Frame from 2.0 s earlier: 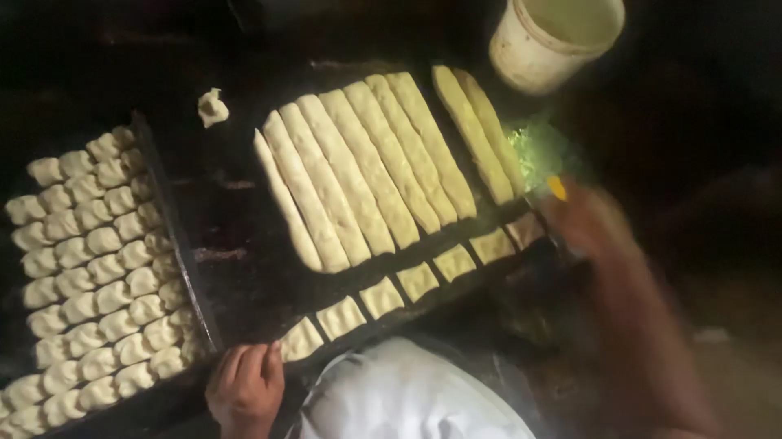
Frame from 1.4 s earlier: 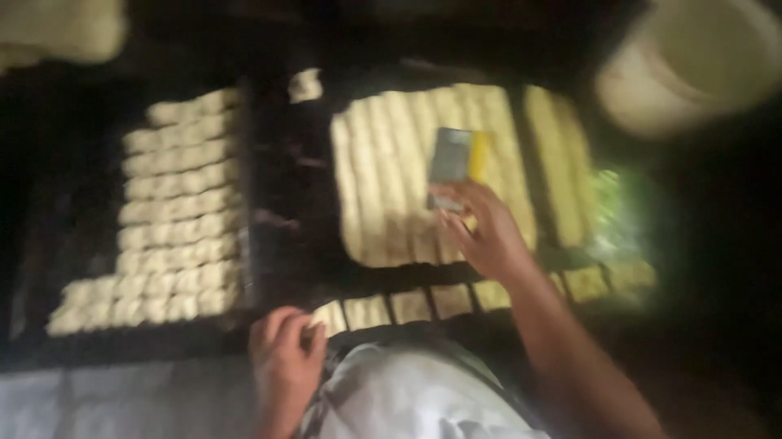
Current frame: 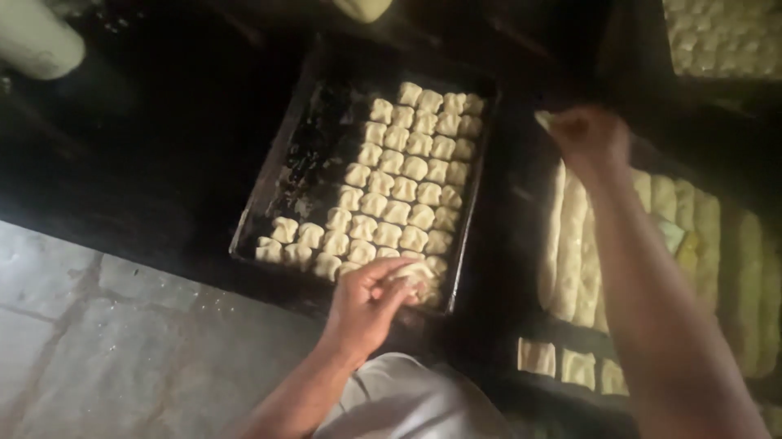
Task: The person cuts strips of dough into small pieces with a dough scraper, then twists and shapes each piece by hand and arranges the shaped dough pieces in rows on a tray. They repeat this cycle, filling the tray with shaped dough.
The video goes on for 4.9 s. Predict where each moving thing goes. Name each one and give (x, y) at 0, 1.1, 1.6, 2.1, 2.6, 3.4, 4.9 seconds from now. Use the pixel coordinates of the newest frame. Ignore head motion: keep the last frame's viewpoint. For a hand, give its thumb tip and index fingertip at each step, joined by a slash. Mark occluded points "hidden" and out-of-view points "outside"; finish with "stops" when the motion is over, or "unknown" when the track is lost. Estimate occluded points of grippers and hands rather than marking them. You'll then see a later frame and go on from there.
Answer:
square dough piece: (412, 276) (523, 293) (530, 300) (527, 295) (541, 301) (531, 278) hidden
irregular dough scrap: (545, 119) (557, 306) hidden hidden hidden hidden hidden
left hand: (411, 280)/(419, 260) (518, 291)/(522, 283) (533, 303)/(538, 310) (523, 299)/(532, 300) (548, 318)/(548, 307) (532, 284)/(510, 227) (213, 254)/(213, 242)
right hand: (553, 122)/(557, 120) (560, 324)/(550, 315) (542, 297)/(544, 278) (540, 289)/(540, 285) (547, 292)/(552, 278) (539, 294)/(539, 266) (378, 66)/(378, 57)

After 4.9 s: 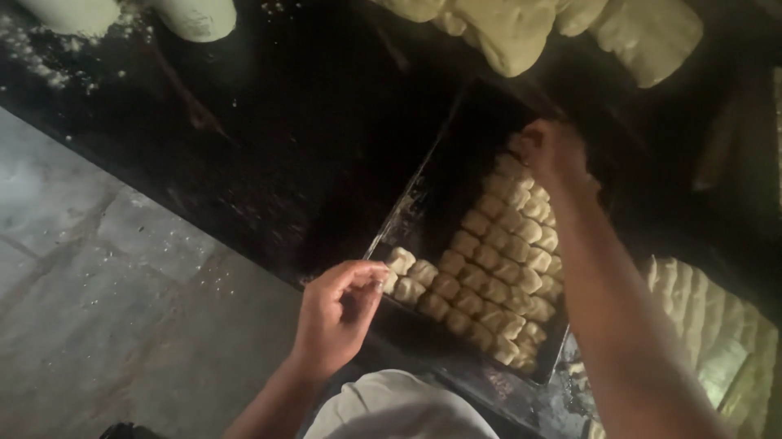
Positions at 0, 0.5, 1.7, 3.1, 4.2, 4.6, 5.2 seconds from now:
square dough piece: (595, 430) (595, 430) (539, 329) (569, 393) (550, 379) (564, 375) (581, 384)
left hand: (380, 283)/(385, 271) (396, 287)/(396, 276) (593, 375)/(580, 367) outside (583, 416)/(561, 419) (603, 419)/(590, 416) (628, 416)/(618, 389)
right hand: (526, 139)/(528, 130) (556, 140)/(558, 136) (585, 400)/(587, 393) outside (622, 399)/(625, 368) (618, 409)/(629, 403) outside

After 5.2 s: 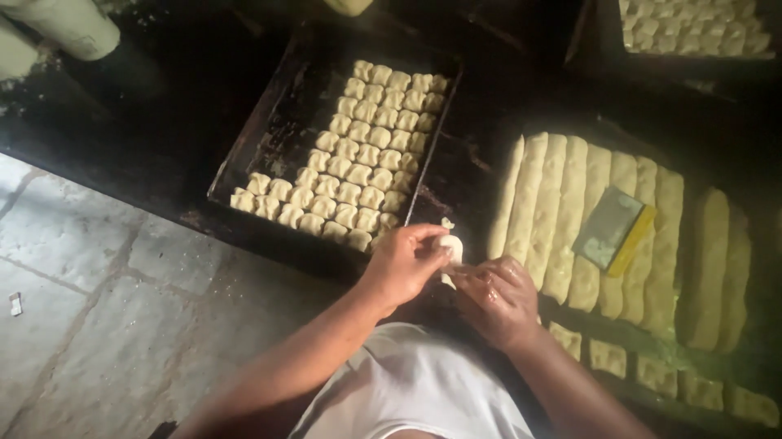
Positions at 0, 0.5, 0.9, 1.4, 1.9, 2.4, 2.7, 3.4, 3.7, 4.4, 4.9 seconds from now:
square dough piece: (451, 251) (441, 246) (428, 241) (266, 164) stops
square dough piece: (498, 325) (498, 325) (498, 325) (498, 325) (498, 325) (498, 325) (442, 321) (477, 216) (472, 234) (494, 288) (503, 288)
thin dough strip: (506, 198) (506, 198) (506, 198) (506, 198) (506, 198) (506, 198) (506, 198) (494, 182) (480, 189) stops
left hand: (450, 252)/(449, 233) (406, 218)/(409, 184) (237, 187)/(237, 168) (173, 170)/(165, 152) (225, 171)/(242, 157) (225, 135)/(230, 119) (377, 287)/(387, 262) (475, 219)/(472, 219) (469, 235)/(473, 230) (492, 278)/(502, 287) (502, 306)/(497, 271)
right hand: (459, 279)/(459, 273) (453, 243)/(449, 235) (412, 233)/(412, 230) (221, 156)/(233, 142) (354, 169)/(357, 157) (504, 305)/(502, 289) (450, 330)/(465, 326) (453, 260)/(456, 256) (469, 308)/(458, 291) (494, 308)/(502, 296) (515, 286)/(516, 280)

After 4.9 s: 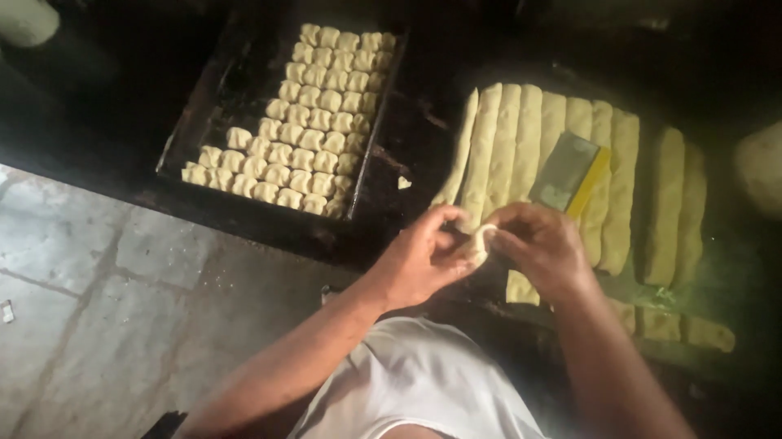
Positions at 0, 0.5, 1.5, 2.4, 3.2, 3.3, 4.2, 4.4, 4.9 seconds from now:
square dough piece: (479, 245) (436, 220) (289, 190) hidden hidden hidden hidden hidden hidden
square dough piece: (522, 288) (522, 288) hidden hidden (487, 306) (443, 298) (429, 185) (447, 222) (440, 252)
left hand: (474, 260)/(468, 227) (446, 228)/(457, 222) (161, 169)/(166, 154) (151, 156)/(164, 146) (225, 157)/(220, 124) (310, 232)/(320, 210) (420, 186)/(425, 172) (435, 242)/(448, 222) (429, 246)/(445, 243)
right hand: (489, 242)/(490, 236) (455, 259)/(461, 250) (355, 201)/(359, 189) (259, 129)/(264, 107) (480, 305)/(487, 298) (436, 297)/(444, 292) (413, 280)/(406, 272) (456, 227)/(460, 218) (428, 287)/(440, 250)

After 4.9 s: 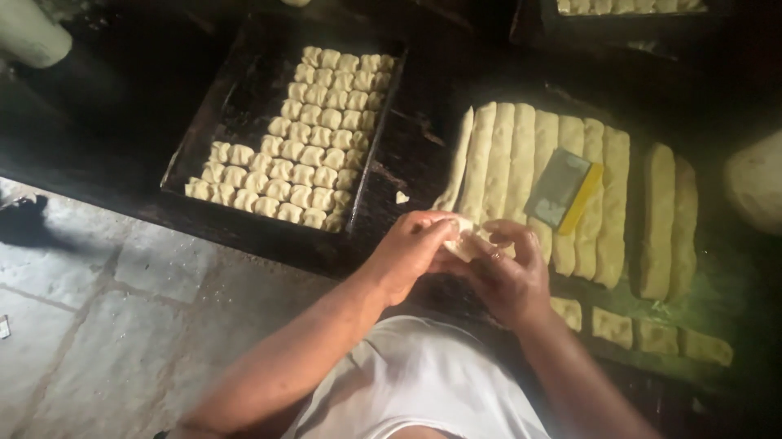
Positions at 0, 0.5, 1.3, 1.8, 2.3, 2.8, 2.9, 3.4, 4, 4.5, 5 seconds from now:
square dough piece: (464, 239) (479, 245) (295, 176) (221, 117) hidden hidden hidden hidden hidden hidden hidden
square dough piece: (566, 313) (566, 313) (566, 313) (566, 313) (566, 313) (566, 313) (546, 294) (391, 201) (391, 187) (416, 184) (450, 242)
left hand: (461, 228)/(474, 226) (472, 250)/(459, 243) (299, 195)/(302, 170) (149, 137)/(145, 121) (217, 124)/(224, 117) (256, 108)/(248, 74) (295, 126)/(288, 90) (396, 205)/(395, 193) (391, 191)/(388, 177) (421, 187)/(418, 166) (464, 255)/(465, 241)
right hand: (458, 269)/(472, 231) (491, 236)/(487, 229) (311, 190)/(281, 150) (221, 108)/(231, 103) (373, 148)/(377, 131) (578, 291)/(577, 281) (557, 298)/(565, 289) (408, 253)/(407, 240) (444, 236)/(438, 219) (475, 195)/(461, 183) (473, 241)/(451, 230)

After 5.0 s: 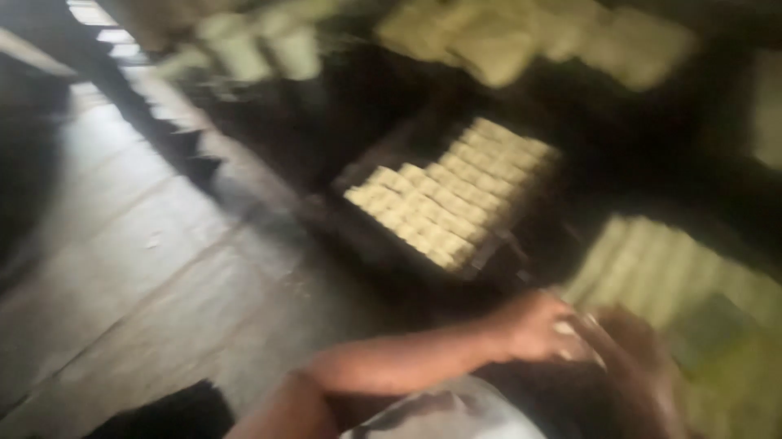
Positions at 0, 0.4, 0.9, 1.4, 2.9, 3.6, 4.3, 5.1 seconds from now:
square dough piece: (574, 332) (584, 340) (585, 314) (504, 243) hidden hidden hidden hidden
square dough piece: outside outside outside outside hidden outside (545, 370) (518, 329)
left hand: (584, 350)/(588, 338) (584, 330)/(593, 336) (571, 317)/(554, 304) (503, 242)/(515, 238) (393, 147)/(384, 153) (549, 370)/(571, 348) (574, 350)/(570, 346) (491, 288)/(499, 287)
right hand: (590, 344)/(572, 323) (580, 366)/(589, 350) (599, 316)/(596, 310) (509, 277)/(505, 259) (679, 359)/(686, 355) (583, 408)/(586, 397) (595, 346)/(593, 330) (511, 275)/(512, 255)

